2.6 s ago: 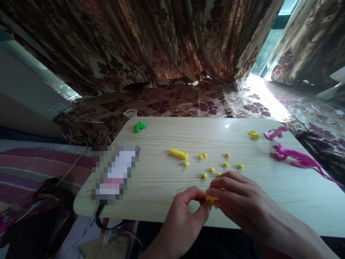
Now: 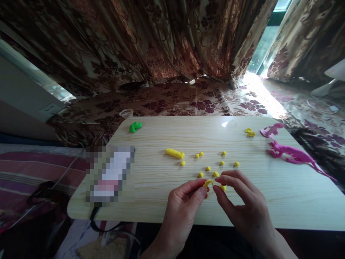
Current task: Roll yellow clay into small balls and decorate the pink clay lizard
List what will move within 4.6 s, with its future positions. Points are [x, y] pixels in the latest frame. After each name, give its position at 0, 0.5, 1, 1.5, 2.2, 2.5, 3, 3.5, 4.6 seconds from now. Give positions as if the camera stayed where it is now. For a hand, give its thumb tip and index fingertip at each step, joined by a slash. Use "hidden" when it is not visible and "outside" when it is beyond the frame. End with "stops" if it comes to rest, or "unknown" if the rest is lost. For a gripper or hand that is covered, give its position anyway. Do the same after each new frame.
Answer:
small flattened yellow clay piece: [208, 183] [208, 189] [203, 188] [203, 190] [207, 189] stops
left hand: [206, 188]/[208, 180] [207, 192]/[212, 182] [207, 190]/[214, 181] [208, 191]/[215, 183] [208, 196]/[209, 188] [206, 194]/[208, 192] [204, 193]/[209, 180] [206, 193]/[209, 182] [205, 192]/[211, 183]
right hand: [218, 191]/[215, 184] [216, 191]/[212, 188] [215, 196]/[207, 188] [214, 197]/[202, 186] [215, 193]/[213, 191] [216, 194]/[214, 193] [216, 193]/[213, 191] [216, 192]/[208, 188] [213, 194]/[208, 182]

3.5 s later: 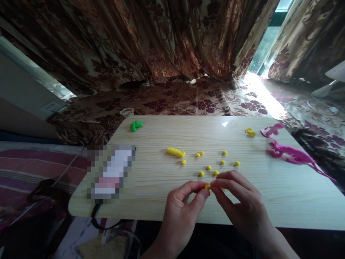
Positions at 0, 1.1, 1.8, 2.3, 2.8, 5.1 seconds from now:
small flattened yellow clay piece: [208, 187] [209, 188] [211, 183] [262, 137] [251, 137] [259, 138]
left hand: [207, 191]/[210, 181] [207, 191]/[212, 182] [210, 188]/[211, 176] [207, 180]/[206, 179] unknown
right hand: [217, 191]/[210, 187] [214, 193]/[209, 181] [219, 190]/[217, 182] [267, 137]/[264, 138] [255, 135]/[257, 138] [264, 148]/[259, 140]

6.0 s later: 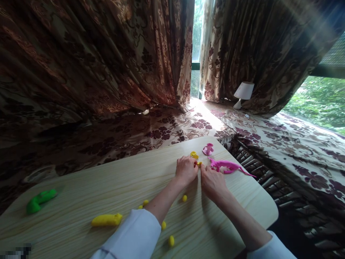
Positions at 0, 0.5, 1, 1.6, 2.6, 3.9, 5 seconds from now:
small flattened yellow clay piece: [199, 164] [200, 164] [200, 164] [194, 180] [170, 213] [171, 216] [171, 221]
right hand: [206, 174]/[202, 165] [207, 174]/[203, 168] [205, 175]/[202, 170] [209, 186]/[206, 179] [170, 217]/[173, 212] [173, 219]/[174, 218] [176, 219]/[172, 225]

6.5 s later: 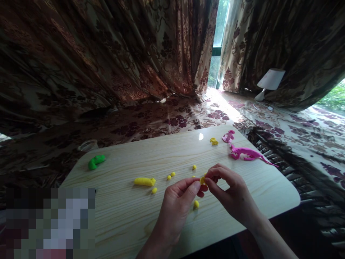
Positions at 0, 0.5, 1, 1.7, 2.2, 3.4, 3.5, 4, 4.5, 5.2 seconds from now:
small flattened yellow clay piece: [203, 179] [200, 178] [200, 176] [200, 176] [198, 177] [205, 179] [206, 179] [216, 148] stops
left hand: [199, 182]/[205, 176] [195, 180]/[203, 179] [197, 180]/[201, 177] [199, 180]/[203, 177] [200, 181]/[203, 175] [206, 185]/[210, 178] [206, 184]/[210, 177] [193, 189]/[198, 185] [192, 187]/[199, 186] [200, 162]/[205, 162]
right hand: [209, 181]/[207, 182] [209, 184]/[202, 175] [207, 180]/[205, 182] [205, 186]/[203, 179] [205, 186]/[201, 183] [211, 184]/[207, 184] [211, 185]/[207, 180] [218, 146]/[218, 148] [218, 148]/[218, 148] [217, 148]/[216, 149]

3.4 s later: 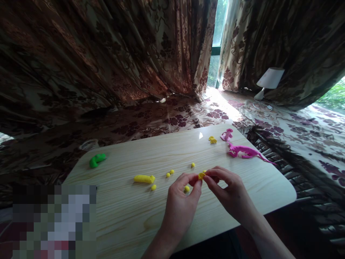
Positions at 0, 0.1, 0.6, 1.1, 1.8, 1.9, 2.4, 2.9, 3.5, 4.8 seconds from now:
small flattened yellow clay piece: [202, 175] [202, 174] [214, 146] [214, 148] [213, 147] [212, 146] [204, 157] [199, 159] stops
left hand: [202, 180]/[206, 174] [202, 179]/[206, 173] [189, 184]/[195, 181] [188, 182]/[195, 181] [197, 159]/[202, 159] [199, 157]/[202, 156] [203, 160]/[204, 159] [198, 161]/[200, 161] [202, 161]/[206, 157] [200, 159]/[203, 159]
right hand: [207, 179]/[203, 179] [207, 180]/[203, 176] [216, 144]/[216, 146] [216, 146]/[216, 146] [214, 146]/[213, 147] [213, 147]/[212, 147] [208, 159]/[206, 159] [204, 160]/[200, 161] [205, 159]/[200, 159] [209, 159]/[202, 152]

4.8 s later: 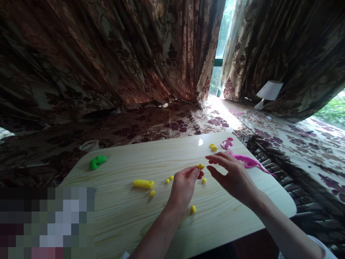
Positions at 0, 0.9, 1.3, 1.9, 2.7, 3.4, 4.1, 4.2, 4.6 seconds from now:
small flattened yellow clay piece: [201, 166] [214, 151] [215, 155] stops
left hand: [201, 167]/[204, 166] [186, 191]/[192, 186] [188, 192]/[194, 188] [190, 189]/[196, 186] [212, 163]/[214, 161] [213, 161]/[216, 154] [215, 162]/[217, 154] [215, 161]/[217, 155] [216, 161]/[216, 157]
right hand: [211, 167]/[204, 160] [217, 149]/[217, 152] [218, 152]/[218, 154] [218, 154]/[215, 154] [216, 153]/[218, 153] [220, 152]/[218, 154] [222, 150]/[217, 151] [221, 150]/[217, 151] [217, 155]/[216, 154]

